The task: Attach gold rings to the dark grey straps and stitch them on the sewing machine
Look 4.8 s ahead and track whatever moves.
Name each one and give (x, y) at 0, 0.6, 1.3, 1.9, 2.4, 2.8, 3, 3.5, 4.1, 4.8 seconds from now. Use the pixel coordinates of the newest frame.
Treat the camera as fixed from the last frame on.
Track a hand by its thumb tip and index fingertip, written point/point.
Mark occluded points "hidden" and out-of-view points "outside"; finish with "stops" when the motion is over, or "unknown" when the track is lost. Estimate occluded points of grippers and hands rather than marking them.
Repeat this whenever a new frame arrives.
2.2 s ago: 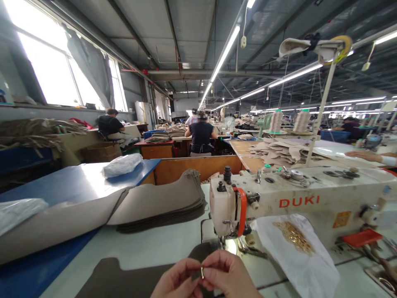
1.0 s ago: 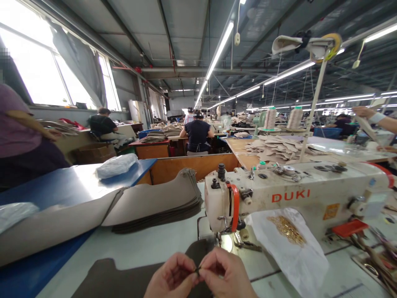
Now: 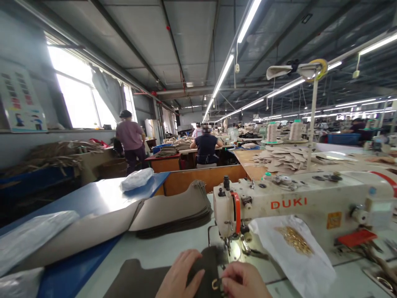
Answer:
gold ring with short grey strap: (216, 283) (226, 284) (225, 270) (226, 271) (226, 271) (227, 269) (228, 269) (228, 272) stops
dark grey fabric panel: (160, 281) (173, 297) (180, 295) (178, 297) (180, 293) (180, 292) (182, 291) (183, 284) (182, 284) (182, 287)
left hand: (198, 274)/(203, 265) (211, 296)/(215, 274) (220, 272)/(225, 282) (219, 272)/(225, 284) (220, 272)/(226, 283) (220, 271)/(227, 281) (220, 270)/(227, 280) (223, 275)/(231, 283) stops
right hand: (225, 287)/(222, 289) (236, 288)/(235, 290) unknown

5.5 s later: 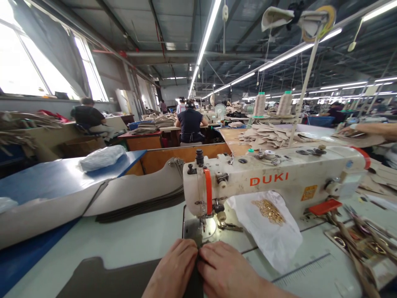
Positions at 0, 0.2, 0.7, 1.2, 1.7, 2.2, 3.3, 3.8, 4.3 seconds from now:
gold ring with short grey strap: (199, 248) (198, 249) (204, 234) (204, 227) (203, 226) stops
dark grey fabric panel: (138, 279) (136, 281) (150, 260) (153, 252) (150, 254) (150, 253) (150, 252) (156, 240) (155, 242)
left hand: (192, 252)/(200, 260) (192, 255)/(201, 260) (200, 238)/(207, 241) (199, 229)/(206, 233) (201, 228)/(207, 231) (202, 226)/(206, 231) (192, 239)/(202, 232) unknown
right hand: (198, 283)/(197, 268) (197, 279)/(198, 268) (206, 257)/(207, 254) (208, 247)/(208, 248) (209, 244)/(209, 247) (209, 243)/(208, 244) (205, 254)/(208, 254) (207, 252)/(210, 252) (207, 251)/(210, 251)

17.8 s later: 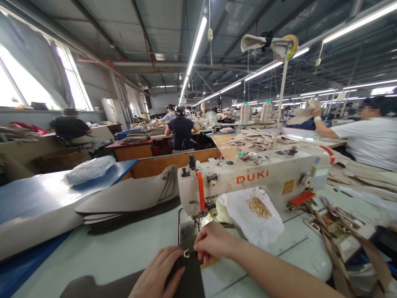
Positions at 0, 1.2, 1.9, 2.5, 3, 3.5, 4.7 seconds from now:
gold ring with short grey strap: (188, 253) (197, 251) (196, 248) (197, 247) (196, 247) (195, 248) (199, 227)
dark grey fabric panel: hidden (137, 289) (139, 285) (138, 281) (138, 283) (135, 287) (152, 251)
right hand: (192, 252)/(196, 254) (204, 258)/(204, 261) (198, 288)/(202, 276) (198, 292)/(198, 280) (199, 276)/(196, 268) (200, 270)/(198, 268) (205, 244)/(204, 245)

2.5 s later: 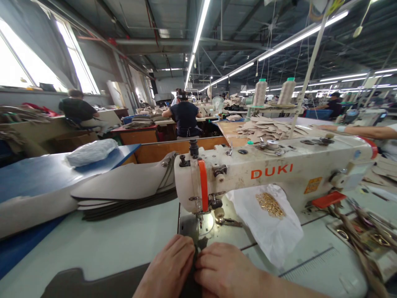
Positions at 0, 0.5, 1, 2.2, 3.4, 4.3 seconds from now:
gold ring with short grey strap: (197, 246) (196, 246) (195, 247) (200, 222) stops
dark grey fabric panel: (127, 283) (125, 286) (122, 291) (144, 248) (140, 252) (140, 251)
left hand: (190, 251)/(199, 261) (190, 254)/(198, 260) (183, 256)/(196, 259) (198, 224)/(203, 227) (190, 236)/(201, 227) (190, 231)/(201, 225)
right hand: (197, 297)/(197, 282) (198, 281)/(196, 269) (200, 272)/(197, 269) (207, 241)/(205, 242) (204, 255)/(204, 254) (202, 250)/(203, 250)

